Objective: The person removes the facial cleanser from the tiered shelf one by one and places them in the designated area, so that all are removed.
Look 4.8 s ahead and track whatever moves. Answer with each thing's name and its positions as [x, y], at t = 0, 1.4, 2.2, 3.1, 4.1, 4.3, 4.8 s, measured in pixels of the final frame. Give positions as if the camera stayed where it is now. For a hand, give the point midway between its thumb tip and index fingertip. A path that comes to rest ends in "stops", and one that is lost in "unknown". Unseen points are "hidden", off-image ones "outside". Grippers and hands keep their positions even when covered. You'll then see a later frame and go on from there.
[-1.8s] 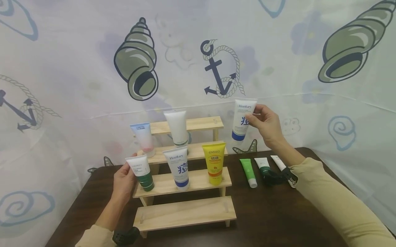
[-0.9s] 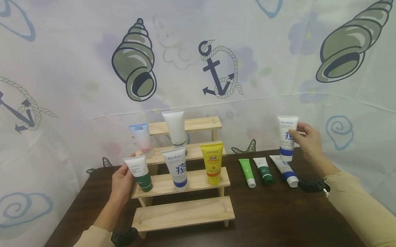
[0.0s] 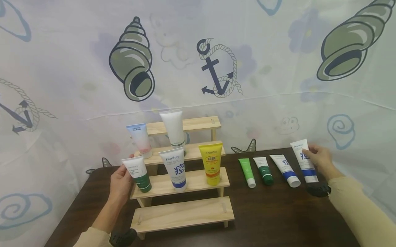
right hand: [299, 149] [298, 156] [301, 157] [303, 153] [243, 117] [230, 116] [195, 115]

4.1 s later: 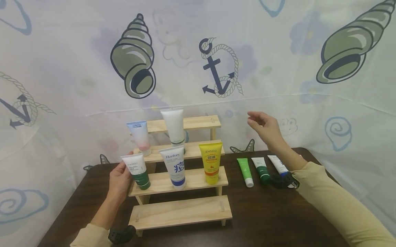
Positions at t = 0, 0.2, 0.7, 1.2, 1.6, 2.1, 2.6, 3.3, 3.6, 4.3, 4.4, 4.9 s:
long white cleanser tube with dark green cap: [174, 129] [174, 129] [174, 129] [174, 129] [175, 128] [175, 128] [177, 127] [216, 114] [243, 124] [258, 168] [258, 176] [259, 206]
right hand: [243, 117] [230, 116] [196, 114] [180, 113] [175, 115] [173, 118] [175, 118] [218, 104] [245, 113] [256, 153] [255, 160] [254, 185]

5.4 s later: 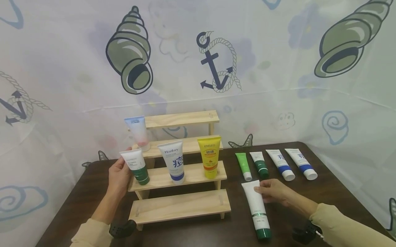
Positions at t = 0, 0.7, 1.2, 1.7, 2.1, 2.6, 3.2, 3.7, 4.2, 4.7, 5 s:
right hand: [250, 189] [249, 191] [250, 191] [253, 190] [256, 175] [239, 131] [172, 114] [144, 120] [139, 119] [136, 122] [136, 123]

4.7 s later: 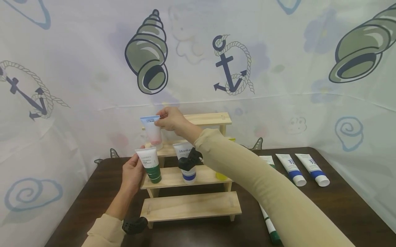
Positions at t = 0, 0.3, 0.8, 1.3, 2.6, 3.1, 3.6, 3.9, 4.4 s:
pastel blue and pink cleanser tube: [152, 131] [152, 131] [153, 131] [160, 126] [238, 111] [269, 138] [280, 154] [285, 167] [288, 185]
right hand: [152, 121] [151, 122] [152, 123] [160, 117] [240, 105] [270, 129] [279, 144] [281, 156] [283, 171]

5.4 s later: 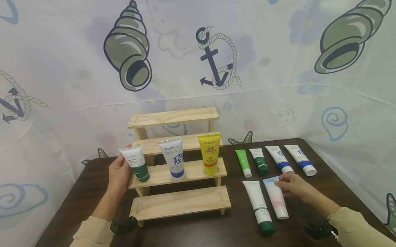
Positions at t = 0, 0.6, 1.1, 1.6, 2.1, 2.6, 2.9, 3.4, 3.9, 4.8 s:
right hand: [271, 181] [270, 183] [270, 184] [271, 184] [273, 184] [270, 172] [260, 160] [240, 143] [222, 140] [211, 141]

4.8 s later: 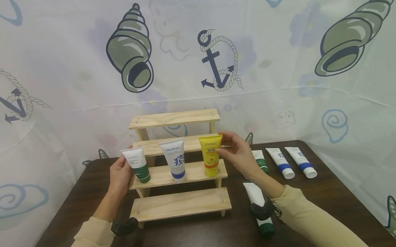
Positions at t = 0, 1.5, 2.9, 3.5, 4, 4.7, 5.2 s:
yellow cleanser tube: [211, 156] [215, 155] [282, 166] [299, 185] [301, 200] [301, 203] [302, 204]
right hand: [212, 142] [215, 143] [280, 149] [293, 166] [293, 179] [292, 184] [293, 185]

